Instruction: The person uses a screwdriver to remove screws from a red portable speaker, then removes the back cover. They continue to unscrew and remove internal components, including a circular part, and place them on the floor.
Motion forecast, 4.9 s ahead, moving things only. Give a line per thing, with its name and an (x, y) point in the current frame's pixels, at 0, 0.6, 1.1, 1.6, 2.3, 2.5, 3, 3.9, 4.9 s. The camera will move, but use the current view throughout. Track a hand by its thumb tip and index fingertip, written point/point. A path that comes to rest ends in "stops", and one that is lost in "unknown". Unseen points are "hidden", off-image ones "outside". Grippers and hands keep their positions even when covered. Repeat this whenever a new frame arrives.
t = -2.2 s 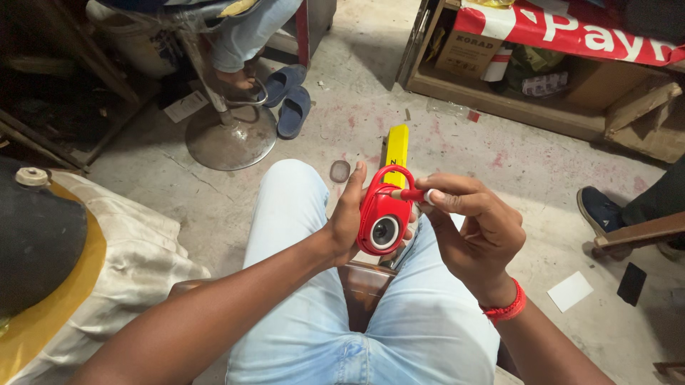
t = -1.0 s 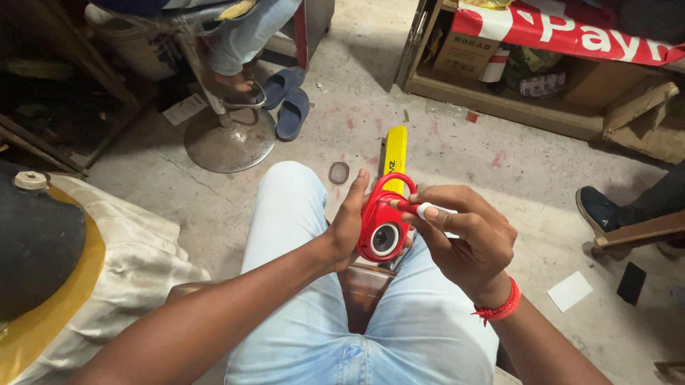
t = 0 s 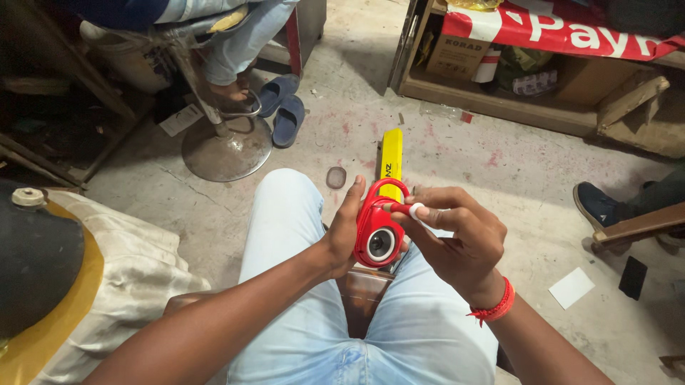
red portable speaker: (379, 230) (379, 228) (378, 228) (379, 229) (378, 229) (381, 231) (381, 224) (375, 220) (340, 177)
red and white screwdriver: (400, 209) (398, 205) (398, 209) (399, 208) (397, 209) (405, 201) (447, 178) (467, 182) (473, 164)
left hand: (355, 175)/(406, 205) (356, 173)/(405, 199) (357, 175)/(407, 199) (357, 177)/(408, 204) (355, 176)/(406, 199) (356, 176)/(408, 211) (361, 173)/(411, 202) (348, 166)/(404, 193) (317, 137)/(363, 158)
right hand: (399, 216)/(416, 205) (394, 218)/(411, 202) (392, 222)/(411, 209) (395, 219)/(414, 206) (393, 217)/(412, 205) (402, 209)/(426, 197) (463, 169)/(491, 163) (486, 170)/(506, 159) (485, 153)/(516, 144)

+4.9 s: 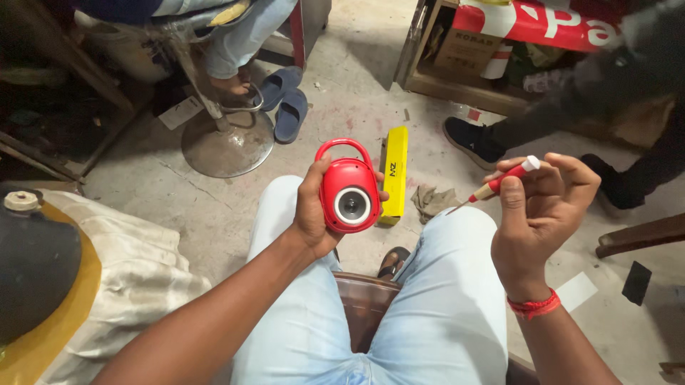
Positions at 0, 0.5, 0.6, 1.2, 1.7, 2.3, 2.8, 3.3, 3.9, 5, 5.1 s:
red portable speaker: (349, 192) (334, 173) (335, 171) (329, 172) (334, 175) (337, 178) (351, 192) (373, 211) (376, 192) (399, 216) (399, 217)
red and white screwdriver: (496, 185) (491, 177) (491, 176) (504, 176) (534, 168) (579, 171) (587, 176) (388, 257) (447, 171) (426, 191) (423, 191)
left hand: (325, 150)/(374, 172) (304, 132)/(357, 151) (305, 130)/(356, 148) (301, 135)/(347, 145) (306, 137)/(355, 153) (312, 140)/(357, 159) (327, 155)/(369, 172) (357, 176)/(389, 197) (367, 170)/(383, 178) (382, 202)/(400, 191) (383, 201)/(402, 191)
right hand: (509, 174)/(545, 166) (501, 170)/(531, 161) (502, 168)/(533, 159) (520, 167)/(550, 159) (556, 158)/(583, 147) (598, 169)/(623, 165) (611, 167)/(635, 161) (391, 257)/(394, 253) (440, 177)/(465, 160) (423, 199)/(435, 178) (422, 198)/(432, 179)

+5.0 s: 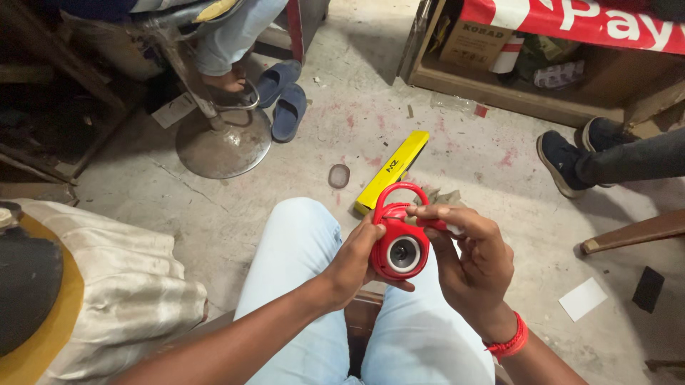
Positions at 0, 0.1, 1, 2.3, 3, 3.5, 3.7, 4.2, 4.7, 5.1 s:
red portable speaker: (400, 241) (400, 241) (403, 245) (410, 253) (411, 252) (412, 249) (410, 251) (409, 251) (403, 243) (406, 240)
red and white screwdriver: (431, 222) (428, 223) (426, 229) (431, 236) (440, 230) (438, 234) (433, 234) (431, 236) (428, 237) (436, 225)
left hand: (381, 225)/(402, 210) (382, 225)/(403, 211) (387, 223)/(410, 212) (398, 229)/(418, 221) (407, 247)/(414, 220) (407, 247)/(413, 217) (406, 250)/(413, 223) (408, 249)/(409, 228) (401, 243)/(403, 216) (401, 242)/(407, 214)
right hand: (428, 230)/(442, 210) (427, 229)/(440, 211) (436, 231)/(437, 204) (426, 242)/(450, 234) (437, 240)/(470, 227) (434, 240)/(467, 229) (435, 244)/(466, 233) (426, 245)/(457, 231) (425, 242)/(457, 233) (434, 235)/(474, 223)

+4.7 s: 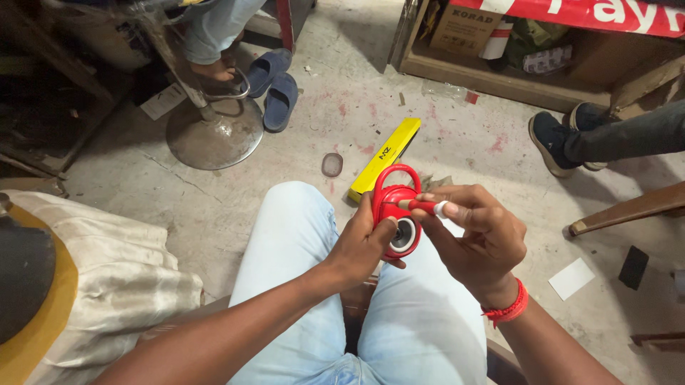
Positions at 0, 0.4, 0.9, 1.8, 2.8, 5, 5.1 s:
red portable speaker: (396, 218) (399, 215) (380, 208) (375, 198) (307, 140) (278, 169) (281, 170)
red and white screwdriver: (420, 205) (426, 193) (473, 171) (430, 197) (456, 145) hidden hidden
left hand: (394, 218)/(395, 193) (394, 217)/(399, 191) (388, 194)/(392, 186) (383, 187)/(384, 175) (310, 120)/(311, 120) (267, 154)/(271, 156) (267, 153)/(271, 156)
right hand: (416, 211)/(447, 198) (425, 204)/(463, 188) (483, 169)/(523, 159) (424, 202)/(450, 196) (464, 138)/(498, 129) (335, 183)/(333, 179) (334, 185)/(333, 182)

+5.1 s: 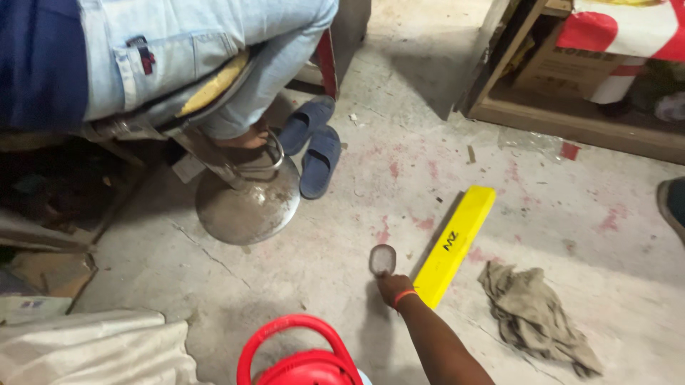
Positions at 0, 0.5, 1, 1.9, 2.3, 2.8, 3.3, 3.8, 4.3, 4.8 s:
red portable speaker: (305, 366) outside outside outside outside outside outside outside outside outside
red and white screwdriver: hidden (408, 321) (437, 329) (598, 376) outside outside outside outside outside outside
red mesh speaker cover: (382, 260) (373, 310) (366, 312) (488, 345) outside outside outside outside outside outside
left hand: (283, 346)/(293, 325) outside/(322, 379) outside/(310, 362) outside/(345, 367) outside outside outside outside outside outside
right hand: (384, 284)/(382, 275) (388, 305)/(386, 299) (375, 342)/(371, 331) (544, 353)/(554, 341) outside outside outside outside outside outside

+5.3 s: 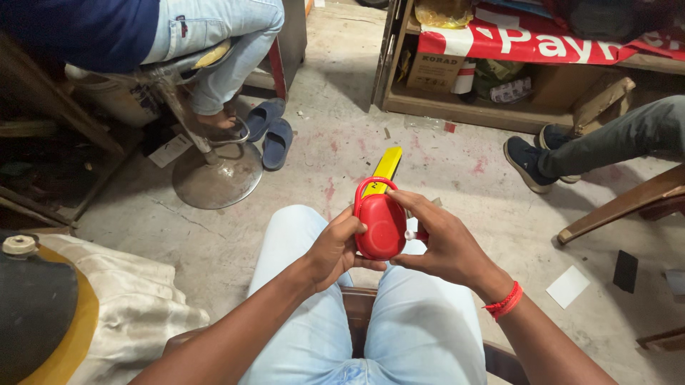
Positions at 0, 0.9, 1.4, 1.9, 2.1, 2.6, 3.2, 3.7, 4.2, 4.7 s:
red portable speaker: (380, 224) (380, 222) (378, 229) (378, 232) (375, 232) (371, 228) (384, 245) (382, 243) (384, 248) (385, 224)
red and white screwdriver: (417, 235) (421, 238) (415, 240) (411, 237) (412, 236) (433, 220) hidden hidden hidden hidden
red mesh speaker cover: (381, 227) (381, 227) (380, 233) (379, 236) (376, 236) (370, 232) (383, 252) (381, 250) (383, 255) (383, 228)
left hand: (363, 225)/(380, 206) (368, 232)/(380, 206) (368, 235)/(380, 209) (372, 215)/(382, 209) (370, 211)/(380, 208) (368, 209)/(374, 211) (381, 220)/(393, 224) (379, 222)/(388, 220) (383, 226)/(391, 228) (367, 211)/(378, 214)
right hand: (396, 262)/(388, 191) (396, 262)/(386, 191) (391, 268)/(379, 202) (388, 270)/(380, 203) (385, 257)/(380, 204) (391, 229)/(414, 199) (392, 235)/(388, 242) (391, 234)/(401, 250) (392, 236)/(395, 250) (401, 214)/(402, 240)

